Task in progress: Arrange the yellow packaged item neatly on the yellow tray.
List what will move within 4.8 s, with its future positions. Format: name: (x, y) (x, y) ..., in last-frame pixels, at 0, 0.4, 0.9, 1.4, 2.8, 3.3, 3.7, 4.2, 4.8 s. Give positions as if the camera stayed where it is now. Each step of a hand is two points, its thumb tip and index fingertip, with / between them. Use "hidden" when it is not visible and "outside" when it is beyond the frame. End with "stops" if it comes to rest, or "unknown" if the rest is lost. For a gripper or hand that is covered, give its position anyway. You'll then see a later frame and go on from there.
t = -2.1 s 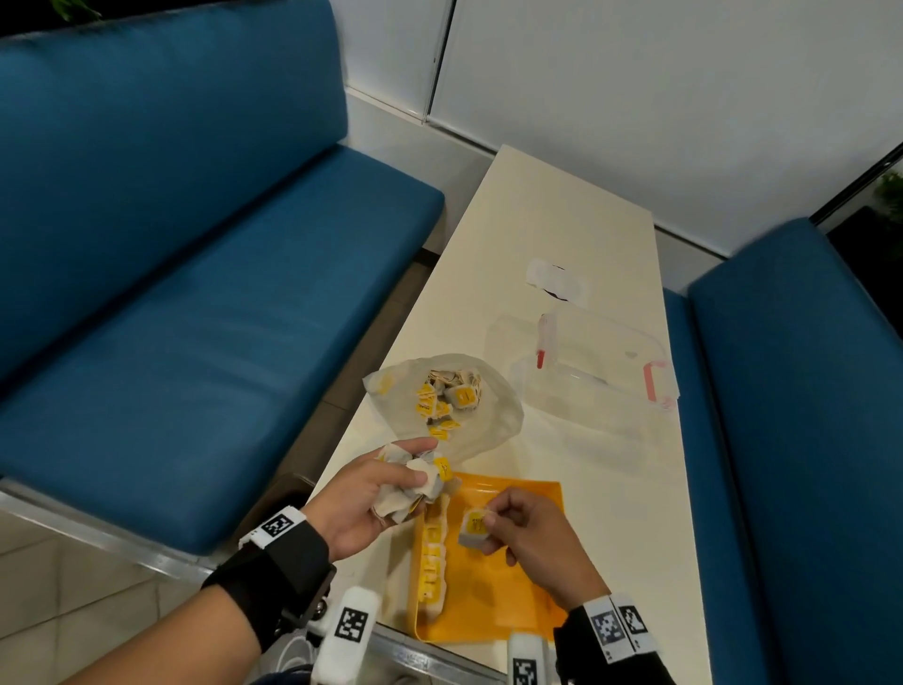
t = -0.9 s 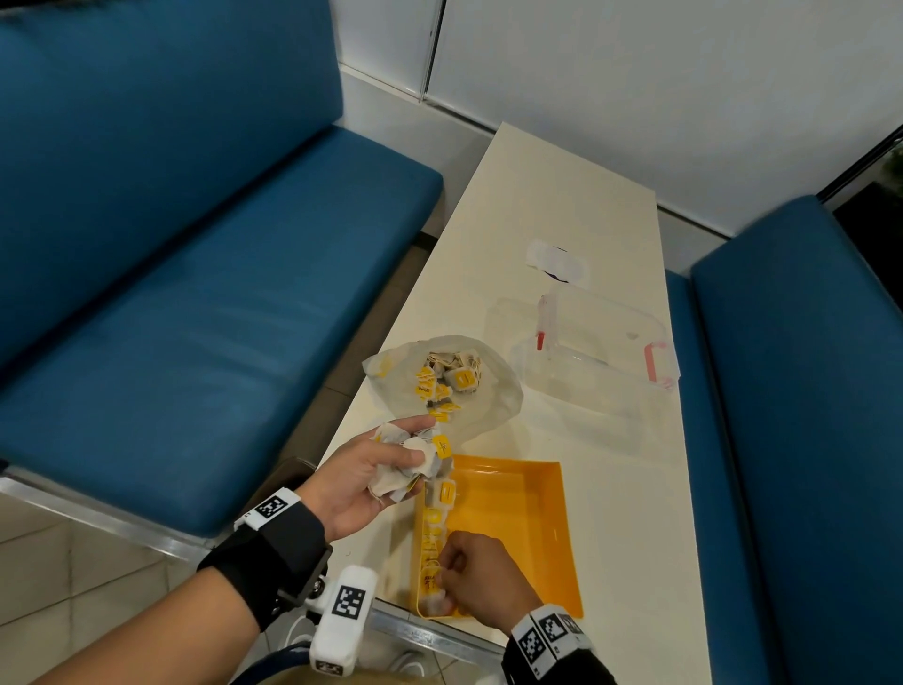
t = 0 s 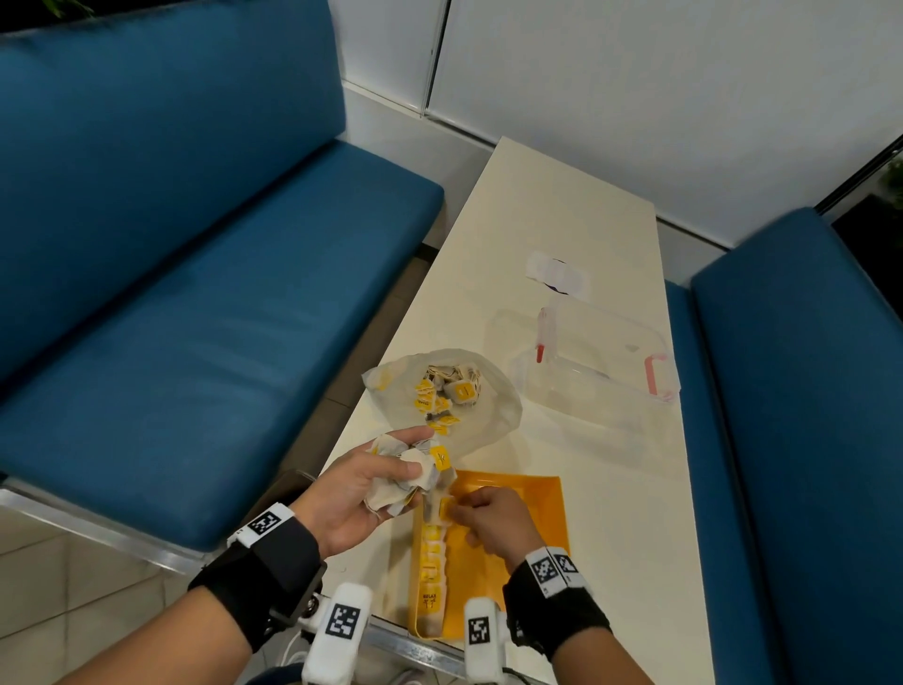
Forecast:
bunch of white tea bags with yellow tags: (402, 475) (387, 468) (376, 465) (370, 468) (385, 486) (400, 489) (397, 487) (395, 499) (388, 510)
left hand: (423, 473)/(435, 432) (404, 465)/(415, 424) (395, 462)/(407, 422) (390, 465)/(402, 426) (405, 488)/(417, 447) (417, 488)/(432, 446) (413, 487)/(428, 445) (419, 486)/(431, 457) (418, 494)/(429, 474)
right hand: (452, 510)/(457, 517) (446, 516)/(459, 504) (460, 485)/(456, 486) (479, 488)/(468, 488) (469, 480)/(475, 464) (445, 490)/(446, 456) (463, 471)/(461, 470) (478, 440)/(472, 440) (475, 397)/(468, 396)

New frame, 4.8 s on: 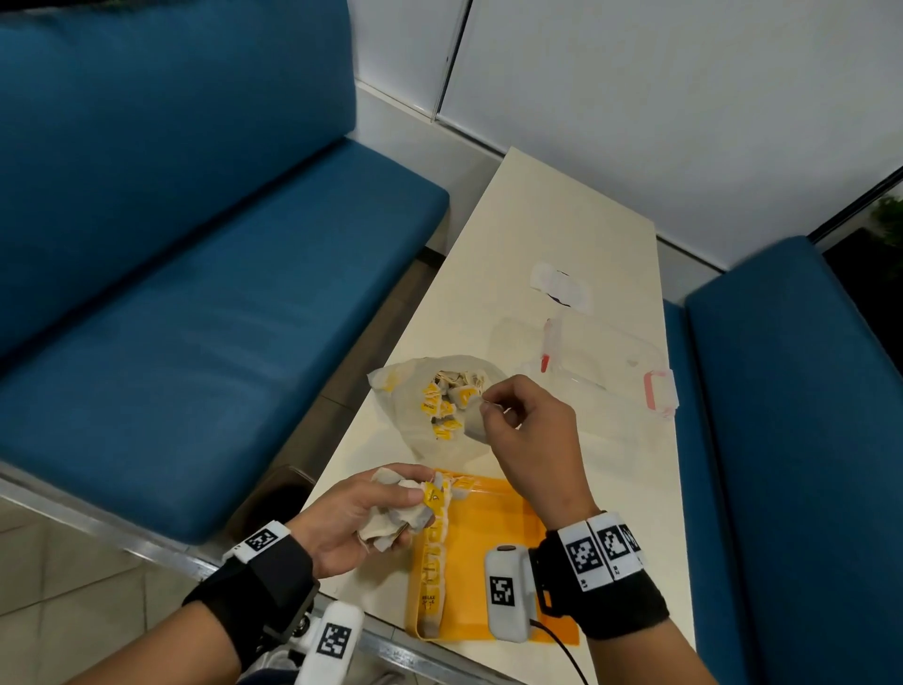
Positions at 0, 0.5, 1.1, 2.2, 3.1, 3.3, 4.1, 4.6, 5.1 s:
bunch of white tea bags with yellow tags: (397, 511) (392, 490) (411, 487) (403, 482) (402, 494) (407, 497) (402, 494) (399, 487) (402, 480)
tea bag with yellow tag: hidden hidden hidden (460, 479) (474, 518) (464, 510) (450, 501) hidden hidden
left hand: (428, 497)/(437, 477) (425, 464)/(423, 466) (442, 466)/(446, 455) (439, 487)/(446, 453) (428, 496)/(417, 466) (432, 505)/(421, 463) (420, 503)/(428, 470) (421, 431)/(426, 463) (423, 421)/(441, 447)
right hand: (489, 404)/(483, 403) (491, 398)/(483, 396) (464, 402)/(456, 402) (466, 467)/(458, 465) (481, 521)/(484, 520) (470, 512)/(471, 510) (457, 492)/(452, 497) (431, 484)/(432, 469) (428, 477)/(432, 461)

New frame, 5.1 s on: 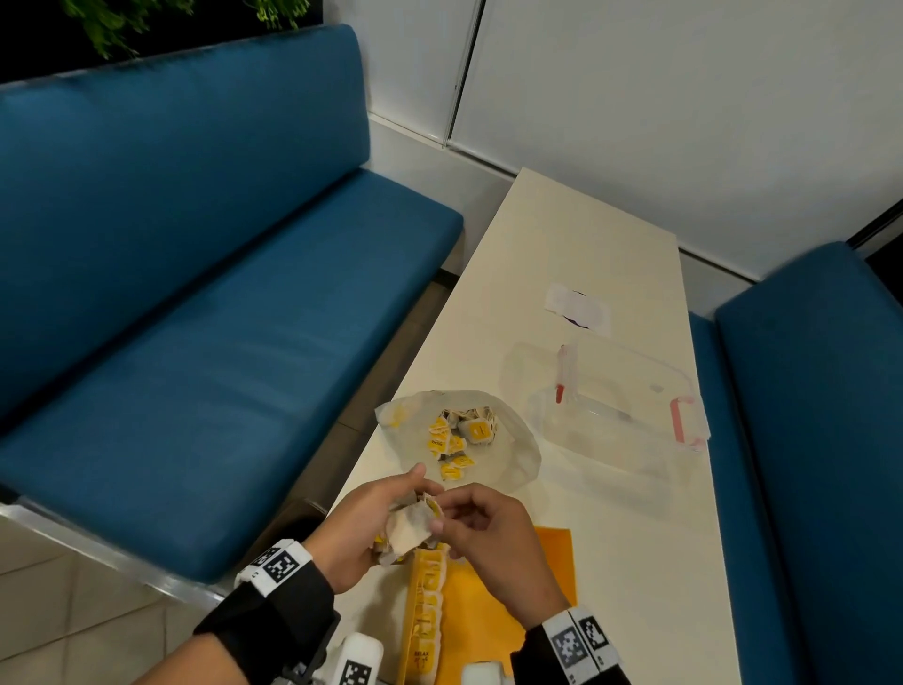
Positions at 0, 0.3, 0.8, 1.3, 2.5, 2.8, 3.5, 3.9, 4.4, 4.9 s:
bunch of white tea bags with yellow tags: (404, 530) (409, 517) (399, 512) (392, 522) (385, 537) (389, 532) (391, 521) (393, 530) (396, 552) (398, 553)
tea bag with yellow tag: hidden (443, 502) (462, 510) (478, 552) (453, 555) (453, 555) (453, 555) (453, 555) (453, 555) hidden
tea bag with yellow tag: hidden hidden hidden hidden hidden hidden (430, 517) (451, 527) (461, 581) (456, 572)
left hand: (425, 464)/(445, 491) (446, 508)/(452, 489) (421, 512)/(433, 490) (426, 515)/(420, 517) (403, 488)/(412, 516) (405, 477)/(424, 503) (433, 528)/(438, 521) (436, 535)/(435, 530) (433, 566)/(418, 547) (432, 571)/(418, 546)
right hand: (431, 526)/(435, 508) (449, 503)/(449, 503) (474, 511)/(473, 510) (490, 547)/(490, 546) (451, 541)/(457, 517) (397, 549)/(394, 532) (447, 508)/(446, 510) (459, 525)/(457, 526) (469, 579)/(471, 579) (461, 565)/(464, 563)

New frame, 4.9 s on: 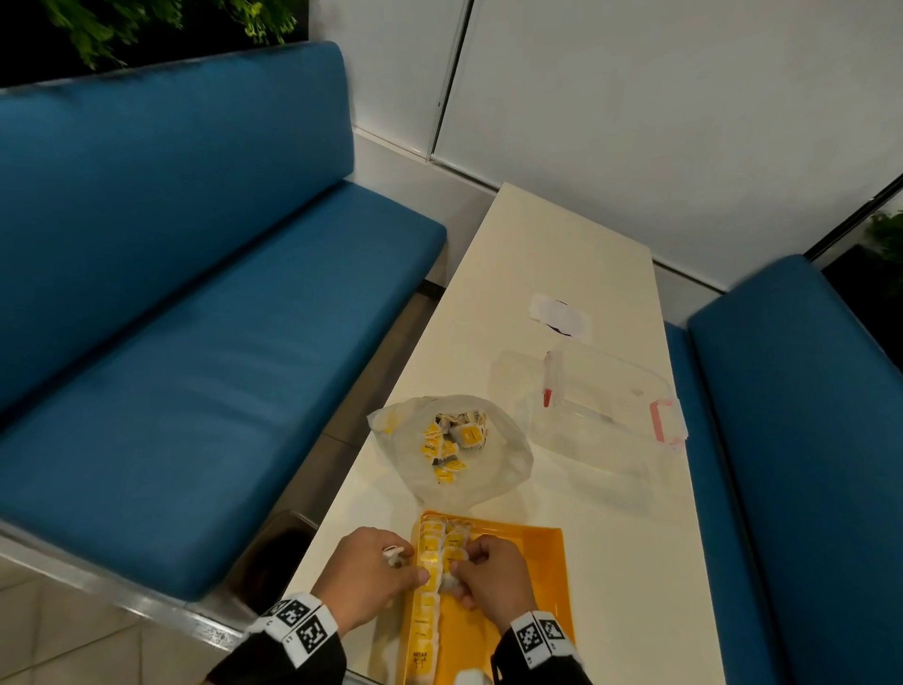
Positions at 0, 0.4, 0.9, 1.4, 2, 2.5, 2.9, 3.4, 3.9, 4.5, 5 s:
bunch of white tea bags with yellow tags: (395, 556) (380, 548) (371, 549) (375, 553) (359, 549) (381, 534) (370, 537) (398, 542) (388, 548) (395, 553) (386, 573)
tea bag with yellow tag: hidden hidden hidden hidden (417, 536) (415, 533) (432, 562) (438, 544) (458, 600) (449, 582) (444, 583)
left hand: (430, 572)/(414, 550) (419, 549)/(413, 560) (377, 491)/(408, 507) (383, 490)/(415, 507) (396, 522)/(404, 513) (419, 538)/(420, 523) (404, 542)/(409, 518) (441, 550)/(434, 548) (424, 560)/(414, 517) (425, 569)/(418, 520) (387, 483)/(425, 496)
right hand: (457, 567)/(459, 565) (451, 562)/(464, 554) (418, 543)/(413, 518) (407, 556)/(393, 511) (438, 529)/(434, 524) (434, 537)/(441, 531) (451, 561)/(457, 555) (442, 548)/(446, 552) (464, 589)/(470, 591) (454, 572)/(463, 573) (419, 532)/(419, 519)

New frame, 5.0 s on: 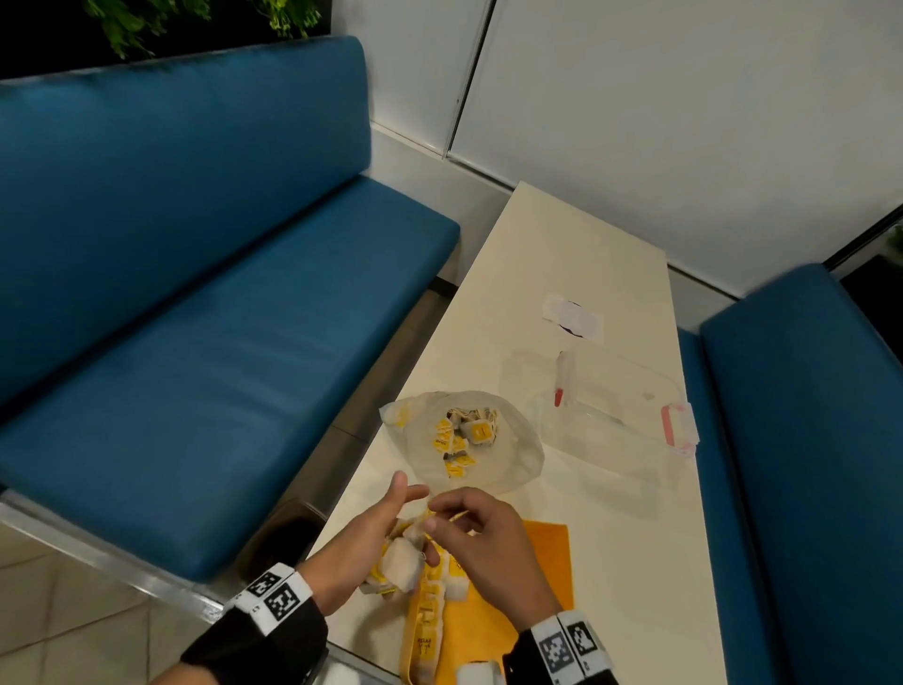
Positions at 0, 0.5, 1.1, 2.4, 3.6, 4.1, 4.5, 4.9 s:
bunch of white tea bags with yellow tags: (397, 562) (394, 547) (395, 537) (399, 547) (382, 553) (399, 531) (396, 542) (401, 515)
tea bag with yellow tag: hidden (429, 519) (438, 522) (473, 600) (458, 571) stops
left hand: (400, 474)/(436, 489) (430, 516)/(438, 522) (434, 528)/(438, 515) (436, 554)/(425, 515) (396, 481)/(415, 514) (401, 459)/(436, 501) (439, 501)/(444, 494) (443, 513)/(434, 522)
right hand: (431, 524)/(431, 511) (441, 514)/(442, 514) (454, 515)/(456, 516) (477, 599)/(481, 595) (473, 550)/(474, 544) (394, 544)/(406, 511) (439, 508)/(441, 509) (450, 508)/(449, 499)

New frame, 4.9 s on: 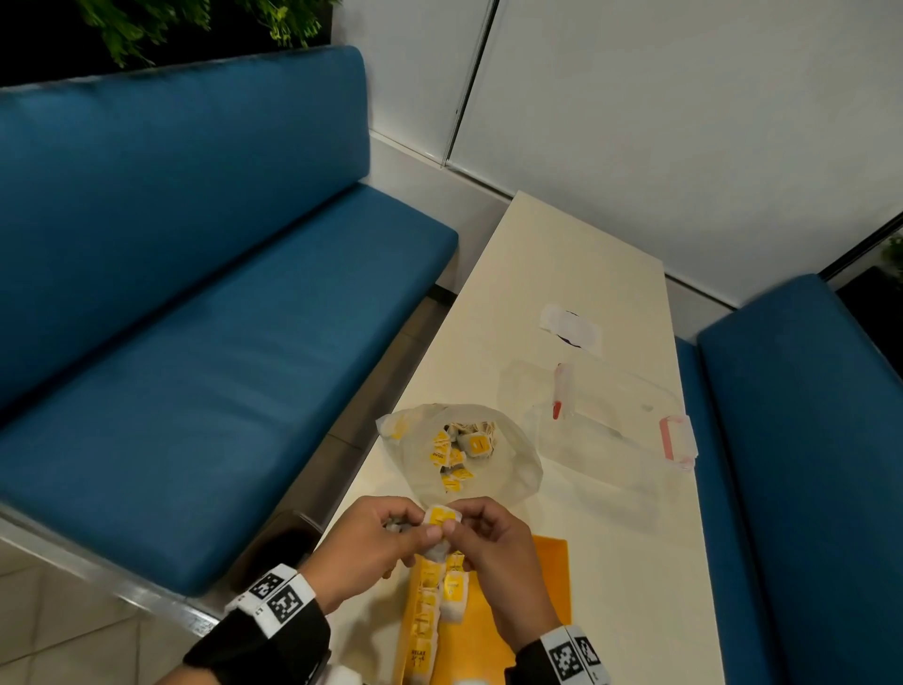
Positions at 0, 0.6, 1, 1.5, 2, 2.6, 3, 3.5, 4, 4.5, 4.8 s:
bunch of white tea bags with yellow tags: (397, 532) (387, 542) hidden hidden hidden (377, 579) (384, 573) (390, 560) (391, 559) (390, 570) (396, 558)
tea bag with yellow tag: (440, 525) (462, 570) (460, 623) (451, 612) stops
tea bag with yellow tag: hidden hidden hidden hidden hidden hidden hidden (402, 564) (408, 565) (440, 539) (446, 519)
left hand: (440, 530)/(430, 539) (419, 542)/(418, 540) (431, 571)/(414, 539) (430, 571)/(420, 543) (430, 574)/(420, 547) (393, 498)/(422, 534) (392, 485)/(434, 521) (399, 492)/(434, 525) (405, 490)/(440, 519) (434, 542)/(436, 542) (442, 540)/(438, 541)
right hand: (447, 525)/(446, 515) (473, 567)/(478, 567) (467, 617)/(472, 612) (456, 604)/(466, 602) (433, 631)/(450, 617) (441, 573)/(442, 567) (393, 570)/(392, 551) (387, 587)/(394, 537) (386, 590)/(401, 542) (432, 567)/(438, 529) (439, 538)/(444, 528)

